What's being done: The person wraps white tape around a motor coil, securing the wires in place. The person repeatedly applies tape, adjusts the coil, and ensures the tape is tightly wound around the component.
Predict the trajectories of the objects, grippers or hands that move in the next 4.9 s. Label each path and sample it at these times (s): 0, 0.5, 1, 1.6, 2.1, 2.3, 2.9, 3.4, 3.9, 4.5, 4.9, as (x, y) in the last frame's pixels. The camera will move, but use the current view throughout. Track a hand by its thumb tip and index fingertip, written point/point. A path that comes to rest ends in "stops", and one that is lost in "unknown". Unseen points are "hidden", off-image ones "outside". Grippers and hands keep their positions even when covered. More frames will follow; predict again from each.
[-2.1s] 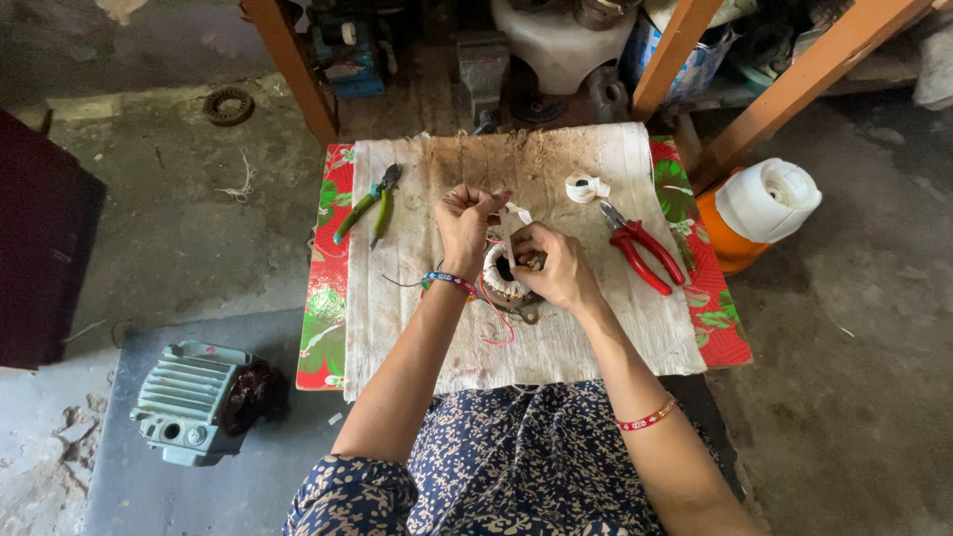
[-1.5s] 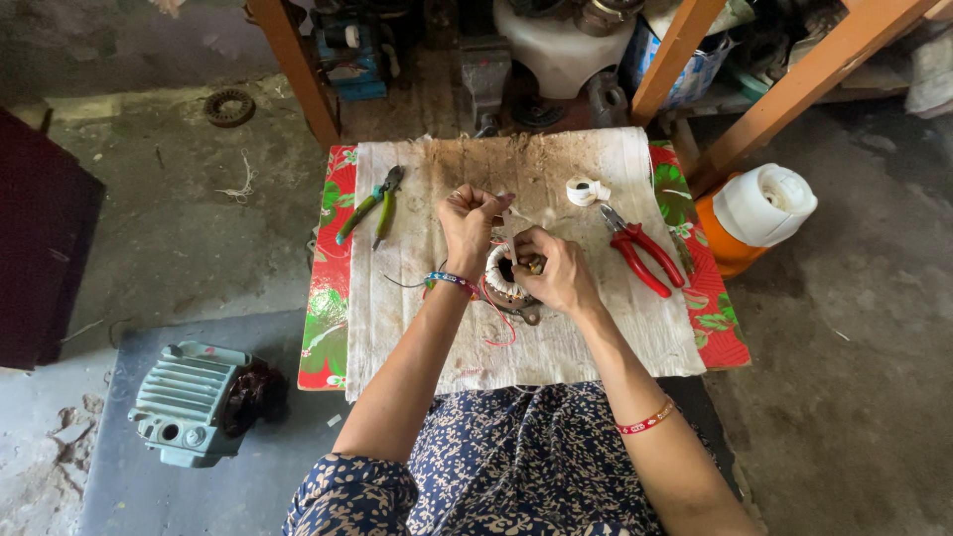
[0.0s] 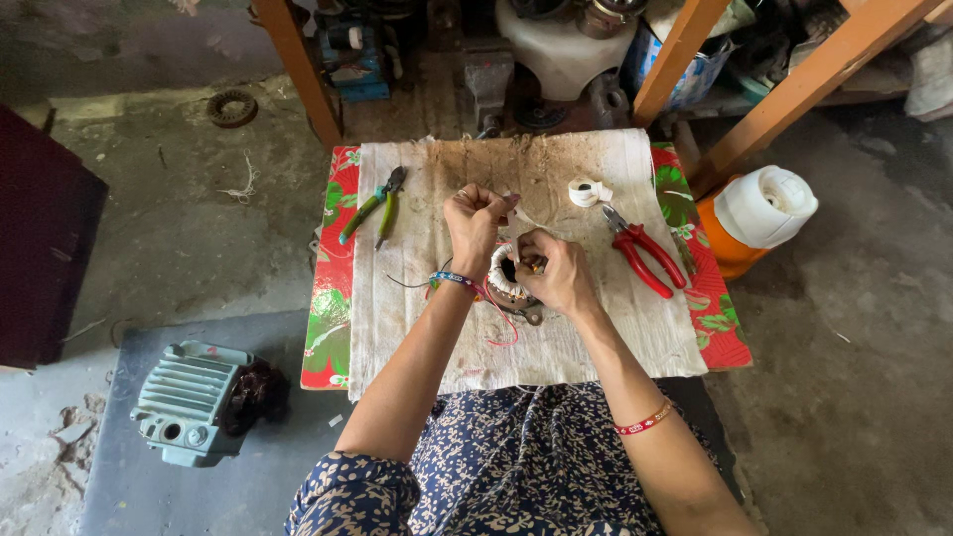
white tape strip: (518, 222) (515, 230) (521, 243) (520, 240) (525, 241) (525, 240) (519, 246) (512, 243) (519, 245) stops
left hand: (513, 195)/(502, 207) (513, 198)/(501, 210) (515, 210)/(506, 220) (525, 260)/(521, 260) (516, 275)/(522, 271) (520, 275)/(522, 270) (527, 278)/(523, 270) (521, 264)/(520, 264) (518, 255)/(511, 236) (524, 268)/(489, 234) (534, 295)/(528, 271)
right hand: (521, 268)/(519, 250) (518, 267)/(521, 248) (528, 261)/(523, 243) (537, 259)/(527, 231) (537, 260)/(527, 229) (537, 258)/(525, 227) (527, 256)/(519, 225) (532, 264)/(536, 238) (516, 264)/(519, 254) (518, 250)/(522, 253) (514, 250)/(527, 252)

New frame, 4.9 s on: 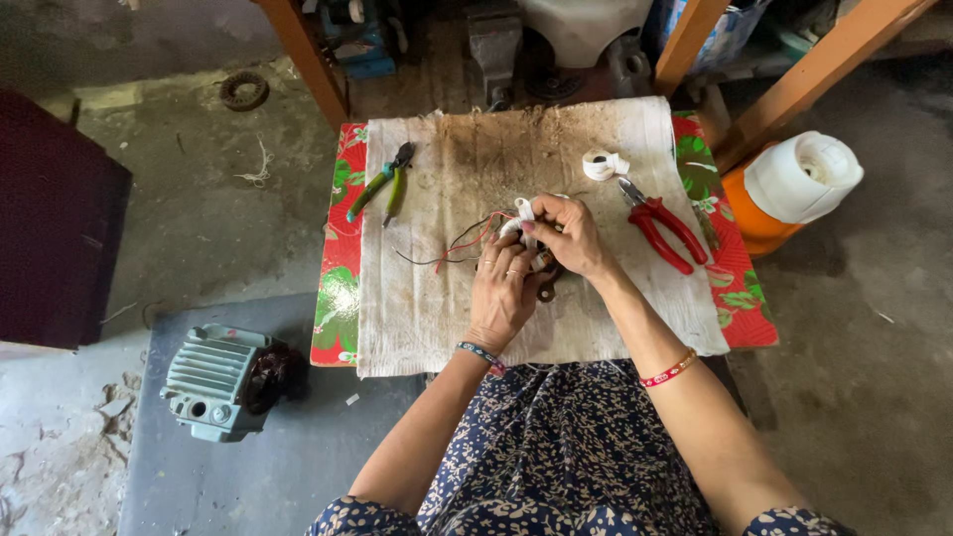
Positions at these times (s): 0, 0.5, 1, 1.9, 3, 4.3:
white tape strip: (526, 213) (534, 218) (526, 214) (529, 213) (551, 212) (526, 203)
left hand: (542, 273)/(535, 249) (531, 282)/(532, 261) (537, 284)/(531, 271) (537, 284)/(529, 264) (535, 277)/(535, 251) (544, 263)/(524, 227)
right hand: (522, 225)/(535, 228) (525, 233)/(537, 240) (519, 224)/(530, 228) (523, 224)/(536, 236) (543, 237)/(553, 246) (518, 212)/(526, 224)

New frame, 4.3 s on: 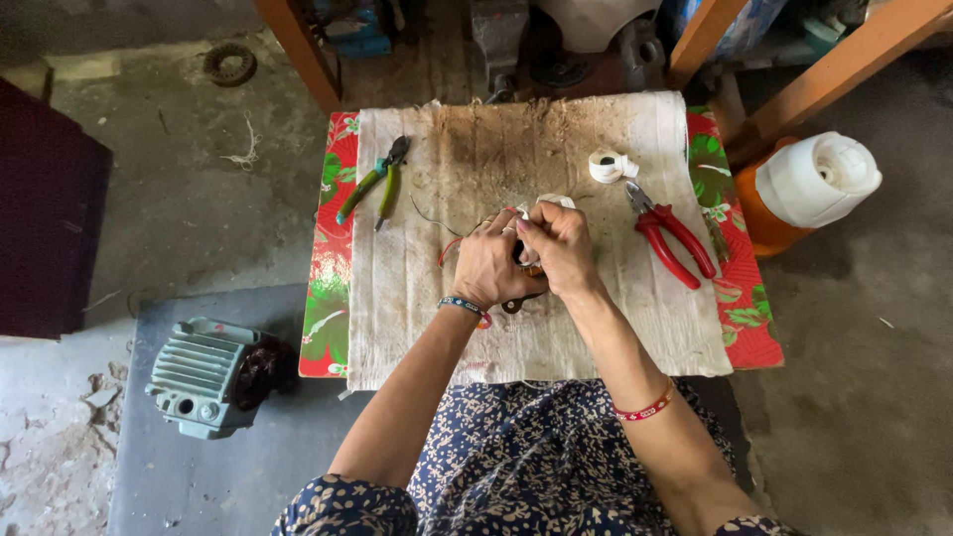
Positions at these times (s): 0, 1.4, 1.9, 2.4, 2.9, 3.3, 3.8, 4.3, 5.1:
motor stator coil with lead wires: (520, 265) (521, 261) (525, 259) (530, 260) (529, 259) (526, 258) (524, 254) (524, 254) (525, 242)
white tape strip: (527, 213) (542, 218) (552, 221) (672, 255) (632, 296) (604, 267) (578, 257) (607, 264) (570, 238)
left hand: (544, 277)/(524, 237) (536, 272)/(528, 254) (537, 261)/(530, 257) (530, 243)/(529, 237) (527, 245)/(523, 239) (525, 242)/(526, 237) (526, 242)/(519, 243) (523, 241)/(523, 236) (520, 225)/(517, 221)
right hand: (518, 223)/(526, 236) (539, 219)/(550, 232) (564, 205)/(562, 206) (796, 222)/(758, 209) (676, 309)/(692, 307) (561, 298)/(582, 265) (602, 268)/(602, 257) (620, 358)/(611, 335) (557, 274)/(557, 272)

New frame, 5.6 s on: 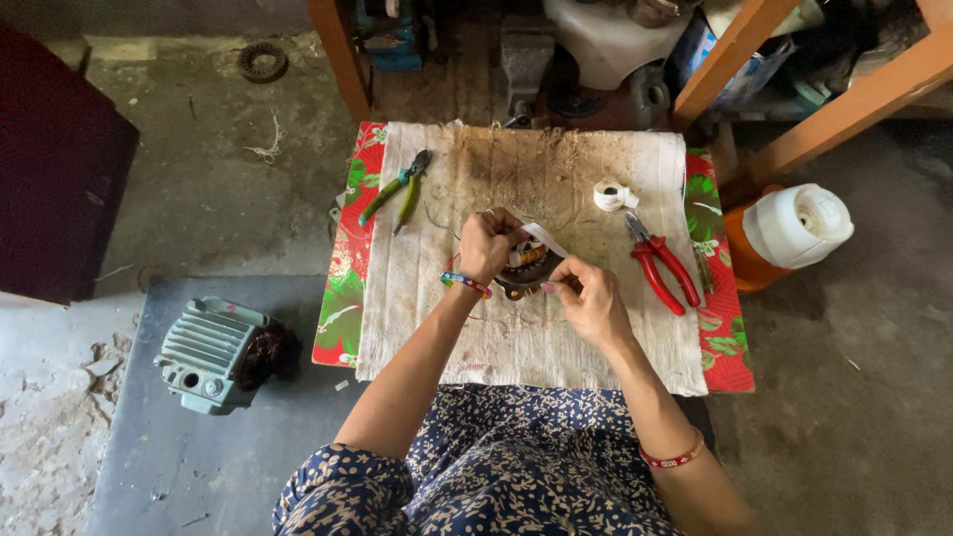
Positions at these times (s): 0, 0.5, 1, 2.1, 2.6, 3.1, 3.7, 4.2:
motor stator coil with lead wires: (523, 255) (524, 259) (528, 270) (531, 277) stops
white tape strip: (552, 244) (547, 243) (553, 253) (565, 268) (558, 265) (563, 267) (589, 285) (593, 285)
left hand: (523, 235)/(519, 231) (522, 238)/(518, 233) (529, 247)/(524, 243) (532, 256)/(528, 248) stops
right hand: (552, 282)/(554, 282) (545, 277)/(549, 280) (545, 287)/(550, 287) (545, 300)/(548, 298) (550, 293)/(554, 294) (566, 303)/(568, 303) (562, 344)/(552, 335) (561, 343)/(547, 338)

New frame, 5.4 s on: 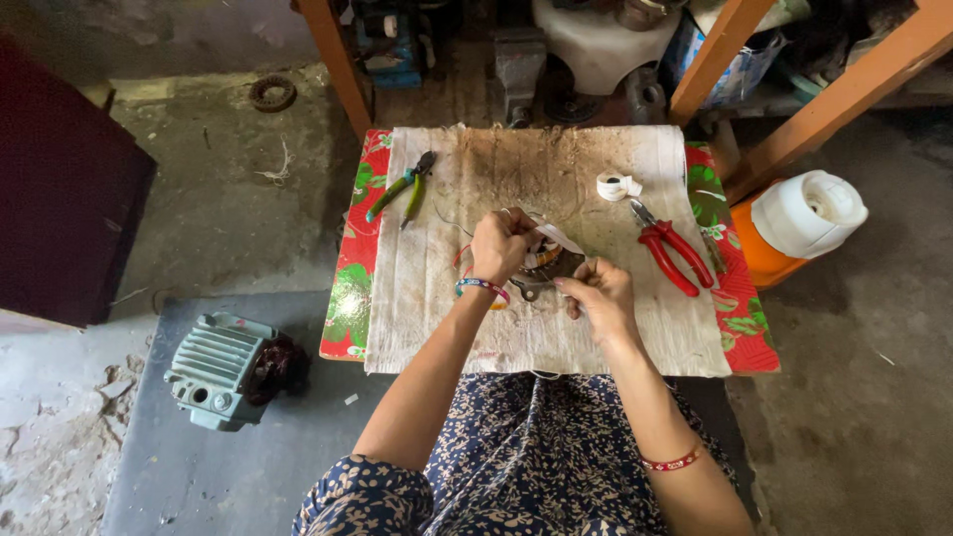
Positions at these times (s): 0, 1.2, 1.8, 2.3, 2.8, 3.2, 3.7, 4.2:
white tape strip: (563, 238) (566, 240) (592, 255) (557, 271) (572, 300) (572, 306) (569, 303) (566, 289)
left hand: (536, 234)/(532, 228) (540, 234)/(535, 229) (543, 256)/(537, 252) (536, 279)/(537, 266) (539, 278)/(540, 265) (537, 283)/(543, 267) (536, 281)/(536, 272) (536, 284)/(542, 275)
right hand: (560, 280)/(572, 279) (546, 272)/(558, 277) (547, 266)/(551, 265) (565, 250)/(570, 230) (545, 251)/(525, 243) (540, 246)/(526, 245) (535, 247)/(532, 242) (527, 239)/(528, 236)

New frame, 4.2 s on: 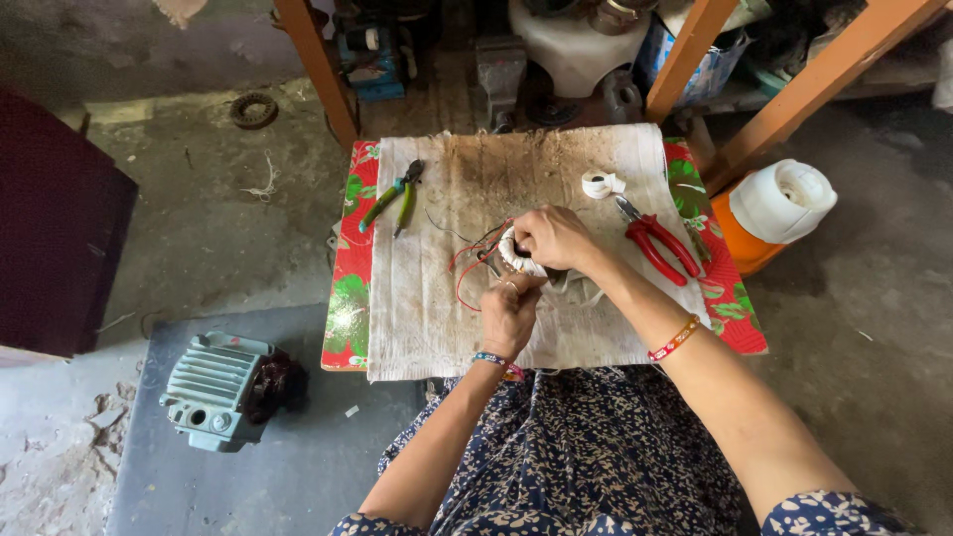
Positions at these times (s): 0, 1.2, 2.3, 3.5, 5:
white tape strip: (566, 292) (623, 189) (540, 246) (547, 225) (530, 241)
left hand: (536, 289)/(542, 279) (542, 296)/(550, 287) (538, 291)/(548, 282) (548, 244)/(537, 236) (537, 204)/(530, 210)
right hand: (525, 244)/(526, 241) (732, 95)/(741, 100) (540, 233)/(547, 231) (547, 206)/(561, 201) (542, 235)/(539, 234)

